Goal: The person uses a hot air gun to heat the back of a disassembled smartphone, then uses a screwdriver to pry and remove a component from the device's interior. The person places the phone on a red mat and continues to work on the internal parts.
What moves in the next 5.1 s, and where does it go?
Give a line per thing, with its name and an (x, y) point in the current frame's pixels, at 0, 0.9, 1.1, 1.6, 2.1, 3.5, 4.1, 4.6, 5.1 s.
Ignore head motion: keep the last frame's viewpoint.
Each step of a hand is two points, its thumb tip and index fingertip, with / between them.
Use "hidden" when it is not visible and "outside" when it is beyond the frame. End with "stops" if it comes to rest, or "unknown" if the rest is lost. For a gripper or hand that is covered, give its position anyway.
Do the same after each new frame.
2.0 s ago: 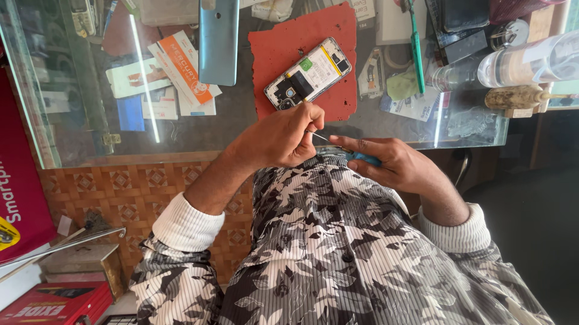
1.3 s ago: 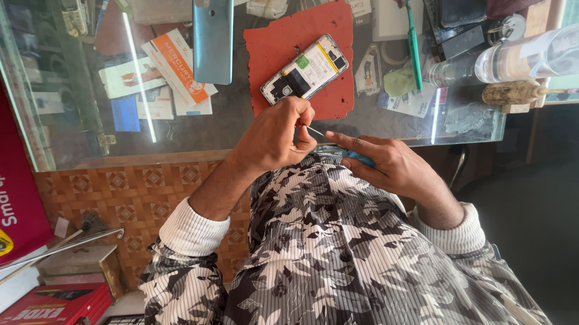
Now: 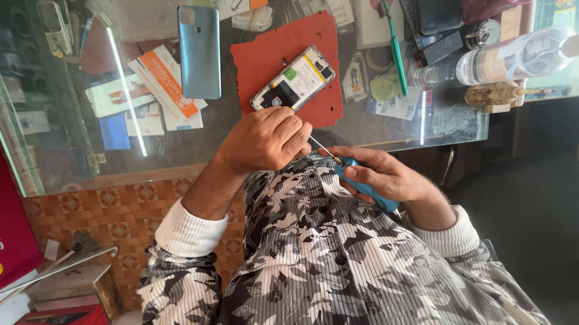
blue-handled screwdriver-like tool: (347, 168) (327, 150) (321, 146) (315, 141) (322, 141) (332, 162) (335, 160) (359, 156) (343, 162)
left hand: (309, 138)/(302, 124) (280, 117)/(271, 106) (280, 111)/(270, 117) (278, 108)/(266, 111) (282, 117)/(273, 108) (283, 144)/(274, 143) (279, 139)/(276, 139) (234, 122)/(241, 113) (294, 137)/(281, 132)
right hand: (349, 170)/(324, 154) (318, 160)/(311, 124) (313, 156)/(303, 119) (308, 149)/(294, 113) (316, 151)/(304, 121) (325, 174)/(312, 149) (332, 171)/(315, 157) (349, 166)/(340, 145) (334, 173)/(323, 153)

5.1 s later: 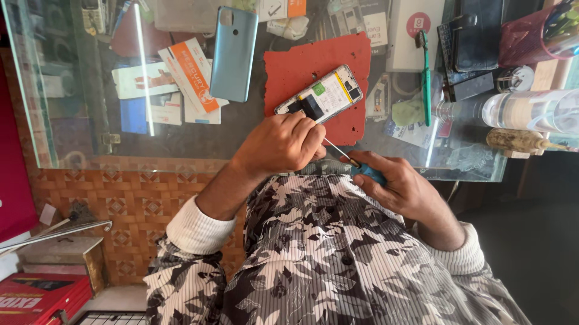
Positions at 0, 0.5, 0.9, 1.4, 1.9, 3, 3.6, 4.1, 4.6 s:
blue-handled screwdriver-like tool: (364, 170) (360, 160) (344, 156) (335, 155) (347, 138) (374, 151) (309, 146) (422, 189) (381, 162)
left hand: (319, 138)/(309, 132) (322, 129)/(322, 123) (310, 118)/(306, 111) (305, 113)/(296, 112) (335, 117)/(343, 111) (358, 158)/(348, 159) (314, 120)/(322, 132) (328, 117)/(325, 101) (346, 102)/(348, 88)
right hand: (353, 180)/(345, 158) (349, 167)/(349, 139) (335, 163)/(336, 135) (328, 161)/(329, 131) (337, 148)/(340, 121) (396, 151)/(398, 150) (407, 128)/(474, 62) (421, 213)/(410, 196) (375, 179)/(382, 160)

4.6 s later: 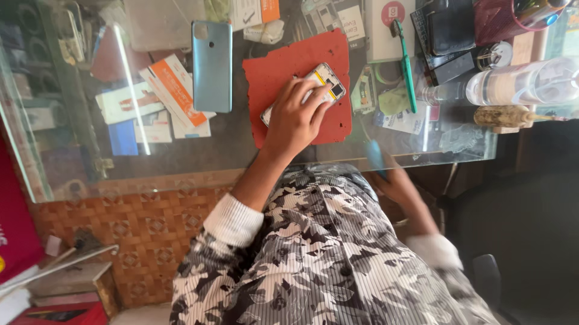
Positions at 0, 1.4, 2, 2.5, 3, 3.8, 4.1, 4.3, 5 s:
yellow glue tube: hidden hidden hidden (368, 146) (310, 124) (304, 139) (302, 142) (312, 129) (325, 101)
small white glue cap: hidden hidden hidden hidden (275, 135) (276, 138) (276, 139) (245, 122) hidden
left hand: (327, 101)/(327, 87) (298, 131)/(289, 86) (312, 125)/(288, 76) (355, 172)/(359, 120) (310, 126)/(305, 115) (273, 139)/(278, 144) (272, 121)/(275, 149) (237, 106)/(245, 134) (272, 98)/(267, 99)
right hand: (371, 172)/(375, 151) (553, 27)/(550, 17) unknown

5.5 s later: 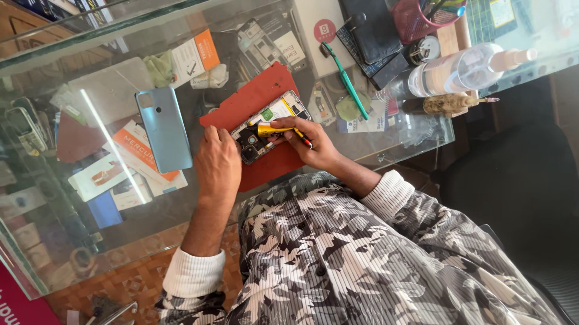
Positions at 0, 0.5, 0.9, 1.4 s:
left hand: (227, 139)/(223, 139) (225, 137)/(216, 140) (211, 139)/(206, 142) (229, 139)/(223, 136)

